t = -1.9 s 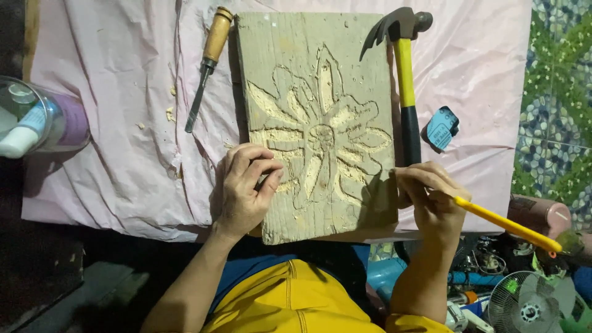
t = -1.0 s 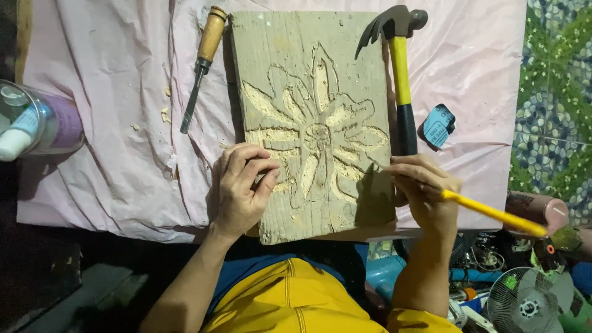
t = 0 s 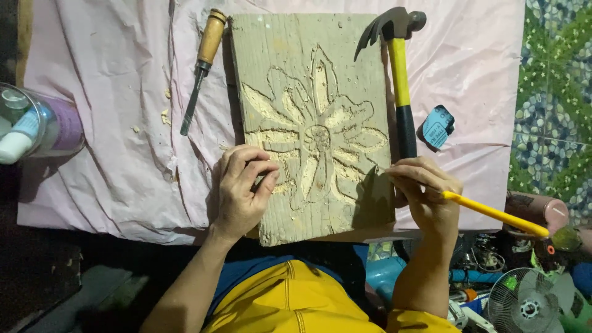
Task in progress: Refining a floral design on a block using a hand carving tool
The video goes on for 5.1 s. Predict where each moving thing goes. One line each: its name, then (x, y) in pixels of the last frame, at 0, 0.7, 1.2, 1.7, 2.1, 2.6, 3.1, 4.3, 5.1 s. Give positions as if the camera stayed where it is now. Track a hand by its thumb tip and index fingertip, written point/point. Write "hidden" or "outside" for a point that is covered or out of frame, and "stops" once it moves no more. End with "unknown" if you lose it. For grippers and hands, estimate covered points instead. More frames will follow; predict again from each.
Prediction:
yellow-handled carving knife: (459, 199) (456, 200) (456, 212) (453, 208) (457, 196) (463, 196) (451, 211) (423, 229) (384, 225)
right hand: (390, 173)/(385, 175) (389, 174)/(384, 172) (392, 182)/(384, 182) (381, 191)/(374, 190) (387, 198)/(379, 198) (390, 190)/(382, 191) (376, 193)/(369, 194) (349, 223)/(348, 219) (324, 203)/(316, 200)

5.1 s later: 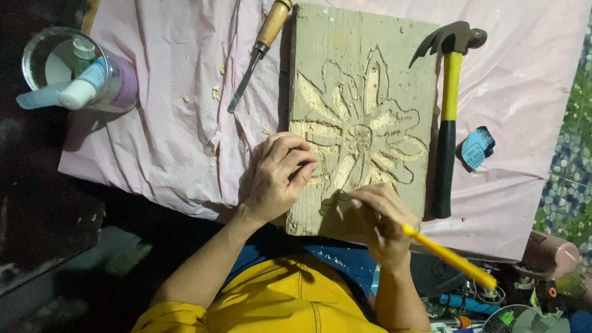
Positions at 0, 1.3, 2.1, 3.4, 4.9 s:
yellow-handled carving knife: (414, 234) (413, 233) (420, 232) (421, 229) (428, 232)
left hand: (317, 162)/(316, 161) (316, 162)/(315, 161) (316, 162)/(314, 161) (316, 162)/(315, 161) (336, 214)/(336, 203)
right hand: (355, 202)/(349, 197) (351, 199)/(348, 197) (348, 205)/(345, 200) (352, 216)/(342, 219) (354, 211)/(350, 208)

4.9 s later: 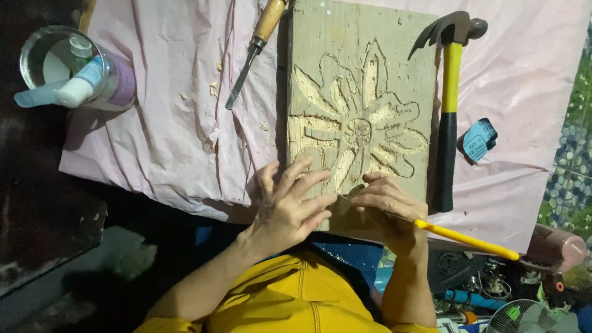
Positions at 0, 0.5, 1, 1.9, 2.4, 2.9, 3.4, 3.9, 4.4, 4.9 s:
yellow-handled carving knife: (427, 226) (450, 211) (456, 202) (428, 215) (449, 221) (439, 197) (447, 195) (439, 198) (438, 184) (447, 176)
left hand: (335, 210)/(335, 199) (337, 218)/(326, 215) (329, 191)/(321, 187) (320, 165)/(314, 161) stops
right hand: (353, 206)/(349, 203) (378, 194)/(370, 195) (386, 170)/(380, 169) (373, 170)/(369, 169) (378, 183)/(374, 186) (379, 156)/(375, 156) (388, 158)/(376, 161) (379, 159)/(371, 159) (370, 153)/(365, 150) (381, 147)/(376, 143)

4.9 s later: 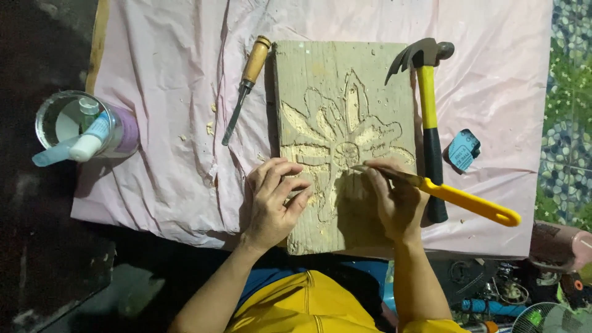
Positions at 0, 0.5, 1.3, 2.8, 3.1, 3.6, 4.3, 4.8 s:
yellow-handled carving knife: (434, 190) (434, 185) (433, 192) (428, 170) (433, 165) (414, 169) (404, 187) (462, 173)
right hand: (369, 168)/(364, 164) (367, 166)/(363, 166) (372, 160)/(367, 161) (365, 152)/(358, 151) (369, 147)/(363, 149) (358, 147)/(351, 146) (343, 164)/(338, 169) (381, 167)/(379, 170)

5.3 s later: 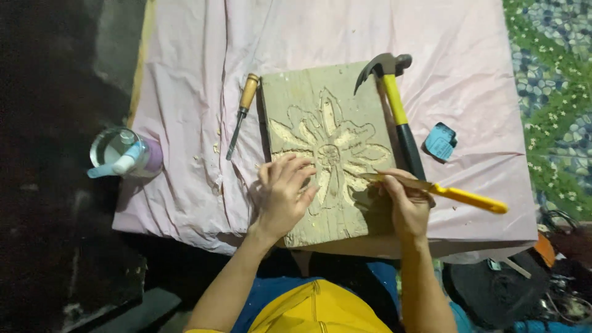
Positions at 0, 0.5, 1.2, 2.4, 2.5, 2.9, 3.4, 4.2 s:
yellow-handled carving knife: (435, 189) (433, 199) (455, 161) (417, 133) (418, 130) (423, 129) (432, 130) (421, 135)
left hand: (319, 184)/(317, 172) (332, 198)/(329, 182) (327, 164)/(325, 157) (319, 106)/(316, 95) stops
right hand: (384, 175)/(379, 173) (380, 181)/(376, 175) (390, 149)/(390, 140) (362, 123)/(360, 120) (366, 120)/(362, 118) (372, 119)/(368, 120) (376, 119)/(376, 121) (372, 120)/(370, 117)

